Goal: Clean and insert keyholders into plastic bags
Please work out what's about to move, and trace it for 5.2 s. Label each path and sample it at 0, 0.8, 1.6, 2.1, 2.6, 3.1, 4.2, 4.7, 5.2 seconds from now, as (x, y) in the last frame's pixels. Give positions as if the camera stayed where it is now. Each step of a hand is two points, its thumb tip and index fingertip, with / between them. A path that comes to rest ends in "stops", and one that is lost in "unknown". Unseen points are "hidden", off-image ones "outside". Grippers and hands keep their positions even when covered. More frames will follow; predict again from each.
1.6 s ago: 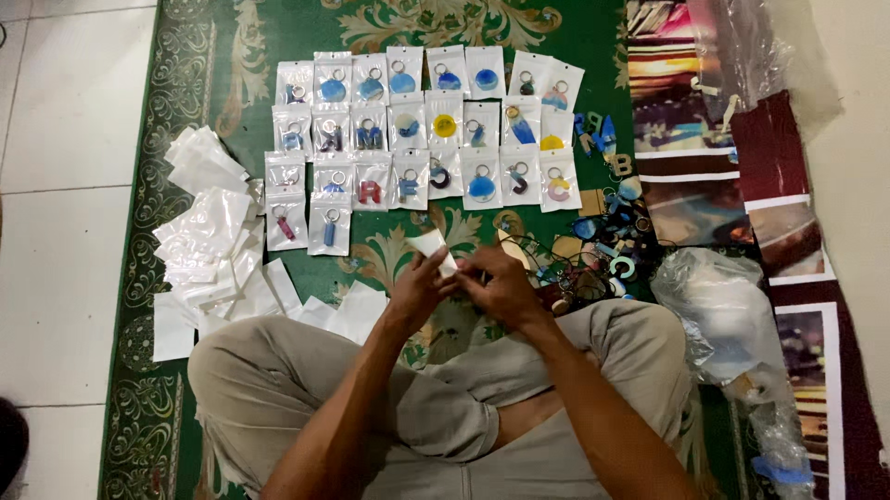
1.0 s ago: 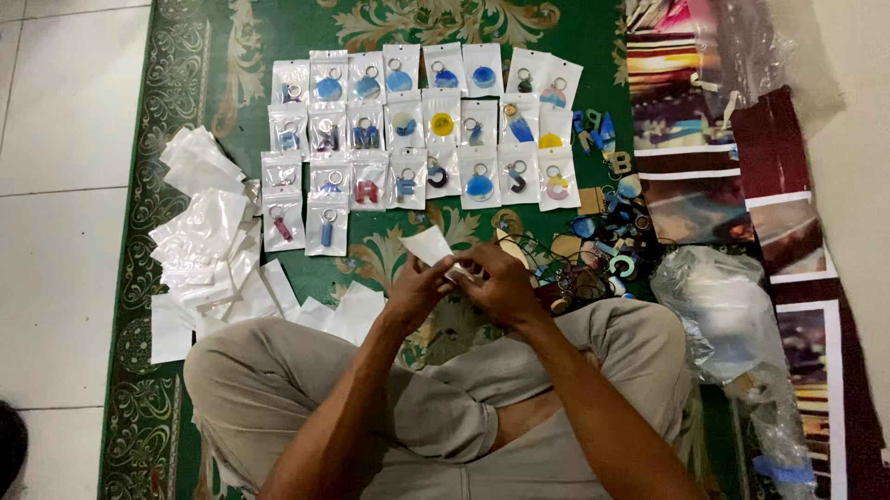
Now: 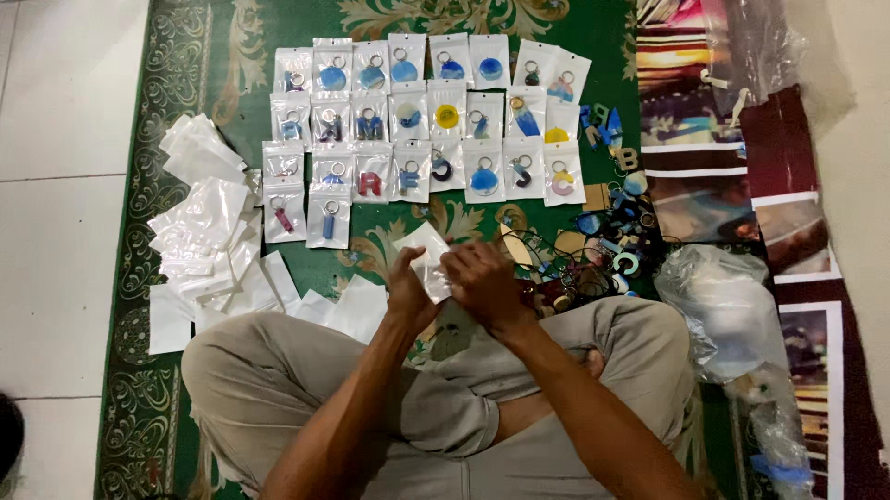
white plastic zip bag: (427, 260) (416, 261) (450, 247) (472, 247) (469, 245) (460, 246) (442, 248) stops
blue letter B keychain: (627, 160) (627, 160) (627, 160) (627, 160) (633, 159) (584, 183) (479, 249) (479, 242) (478, 239)
left hand: (429, 246)/(449, 236) (433, 242)/(438, 268) (471, 228)/(468, 235) (521, 224)/(464, 228) (499, 240)/(490, 234) (491, 240)/(483, 238) (477, 258)/(469, 231) (477, 257)/(467, 228) (469, 251)/(464, 235)
right hand: (451, 268)/(445, 262) (441, 274)/(444, 261) (479, 266)/(480, 237) (631, 179)/(645, 171) (633, 158)/(638, 155) (599, 180)/(599, 184) (491, 240)/(483, 243) (487, 249)/(483, 231) (490, 243)/(485, 221)

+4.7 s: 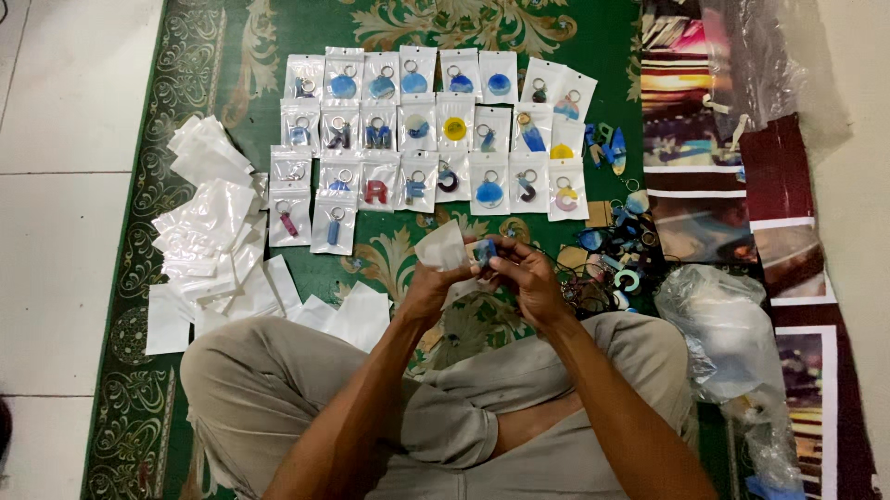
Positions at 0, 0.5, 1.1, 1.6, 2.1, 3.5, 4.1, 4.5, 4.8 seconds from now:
white plastic zip bag: (448, 258) (445, 261) (448, 262) (451, 262) (456, 266) (450, 261) (441, 258) (414, 253) (408, 252)
blue letter B keychain: (484, 251) (484, 248) (490, 250) (493, 252) (494, 255) (489, 250) (485, 250) (473, 263) (463, 279)
left hand: (482, 266)/(473, 237) (473, 260)/(469, 244) (473, 261)/(475, 248) (477, 263)/(474, 246) (484, 265)/(481, 249) (479, 261)/(476, 245) (468, 247)/(467, 241) (422, 229)/(435, 232) (412, 227)/(425, 231)
right hand: (492, 258)/(488, 240) (495, 252)/(491, 231) (477, 267)/(490, 232) (480, 262)/(490, 232) (503, 239)/(495, 237) (500, 245)/(491, 234) (496, 248)/(491, 235) (477, 267)/(474, 248) (466, 280)/(470, 271)

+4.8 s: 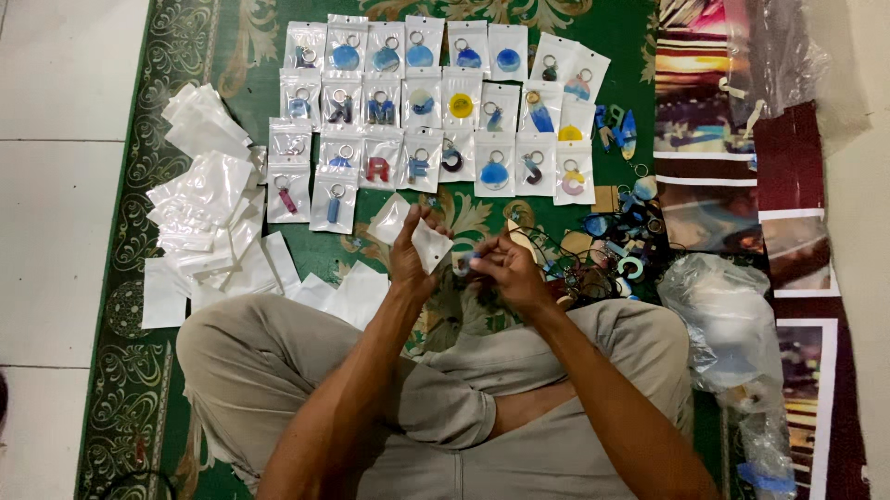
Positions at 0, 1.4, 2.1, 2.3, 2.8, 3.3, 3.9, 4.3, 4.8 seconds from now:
white plastic zip bag: (410, 232) (457, 242) (458, 240) (460, 241) (462, 241) (451, 237) (466, 224) (495, 249) (482, 252)
blue letter B keychain: (466, 261) (464, 245) (452, 234) (453, 234) (454, 234) (438, 233) (456, 227) (493, 262) (479, 268)
left hand: (415, 206)/(428, 211) (470, 233)/(490, 225) (469, 234)/(485, 221) (472, 233)/(490, 220) (475, 234)/(492, 224) (463, 214)/(477, 219) (448, 228)/(452, 224) (499, 279)/(500, 250) (468, 238)/(472, 236)
right hand: (469, 262)/(473, 254) (465, 251)/(468, 259) (469, 247)/(471, 259) (469, 248)/(475, 267) (466, 243)/(475, 263) (485, 245)/(475, 241) (496, 227)/(498, 226) (510, 214)/(511, 211) (486, 227)/(508, 253)

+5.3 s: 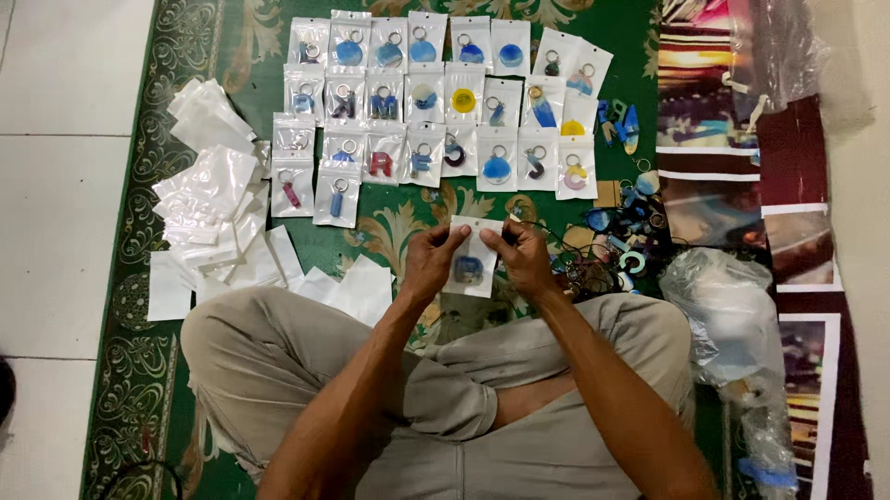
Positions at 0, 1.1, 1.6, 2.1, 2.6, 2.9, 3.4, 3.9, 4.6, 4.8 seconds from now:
white plastic zip bag: (471, 256) (396, 210) (378, 199) stops
blue letter B keychain: (469, 269) (394, 220) (375, 210) stops
white plastic zip bag: (364, 287) (364, 287) (364, 287) (362, 288) (395, 247) (439, 234) (463, 225) (463, 229) (456, 217) (469, 240)
left hand: (466, 228)/(469, 230) (368, 276)/(352, 249) (359, 256)/(359, 253) (347, 258)/(356, 265) (381, 226)/(385, 222) (421, 231)/(419, 225) (481, 244)/(464, 232) (463, 236)/(464, 231) (458, 246)/(461, 208) (480, 257)/(466, 220)
right hand: (481, 228)/(503, 252) (411, 186)/(420, 199) (382, 194)/(401, 168) (361, 218)/(373, 192) (414, 231)/(415, 232) (481, 242)/(480, 246) (479, 243)/(482, 252) (470, 248)/(476, 253) (468, 240)/(462, 232) (475, 236)/(470, 235)

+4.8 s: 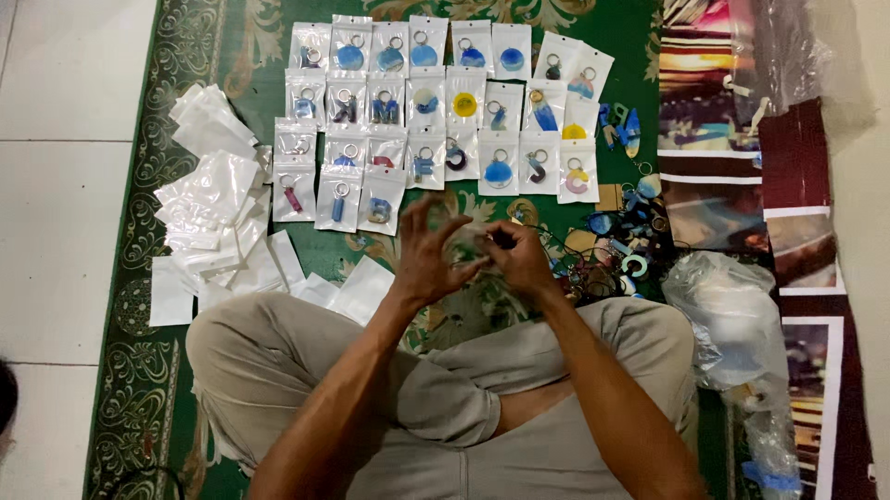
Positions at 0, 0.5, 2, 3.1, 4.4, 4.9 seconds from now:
white plastic zip bag: (473, 239) (477, 256) (475, 250) (466, 258) (452, 244) (447, 236)
left hand: (484, 256)/(470, 219) (482, 282)/(487, 233) (454, 244)/(441, 246) (491, 283)/(493, 240) (481, 249)/(463, 232) (473, 239)/(455, 223)
right hand: (479, 235)/(473, 234) (465, 245)/(476, 253) (475, 255)/(475, 244) (464, 262)/(466, 263) (544, 270)/(549, 254) (550, 243)/(553, 242)

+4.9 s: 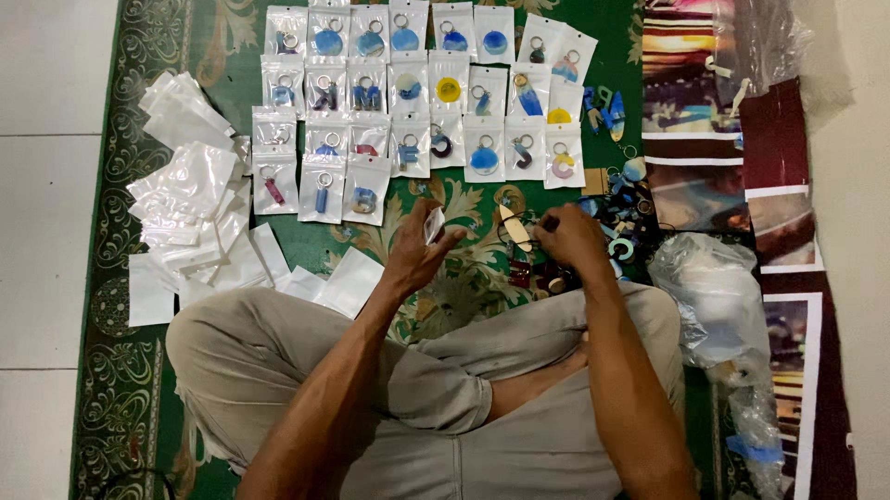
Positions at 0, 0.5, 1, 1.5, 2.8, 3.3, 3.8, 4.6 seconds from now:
white plastic zip bag: (434, 225) (432, 220) (427, 221) (430, 225) (428, 248) stops
blue and wood oval pendant: (515, 229) (520, 225) (526, 218) (527, 207) (476, 218) (477, 217) (470, 228) (456, 223)
left hand: (460, 226)/(441, 211) (449, 215)/(439, 207) (444, 212)/(435, 204) (454, 225)/(442, 215) (453, 228)/(447, 221) (450, 230)/(450, 224) (466, 229)/(463, 223) (441, 221)/(437, 207)
right hand: (537, 229)/(540, 228) (521, 236)/(531, 217) (529, 229)/(539, 221) (538, 216)/(534, 196) (477, 217)/(481, 206) (482, 220)/(485, 201) (470, 217)/(469, 206) (473, 234)/(464, 213)

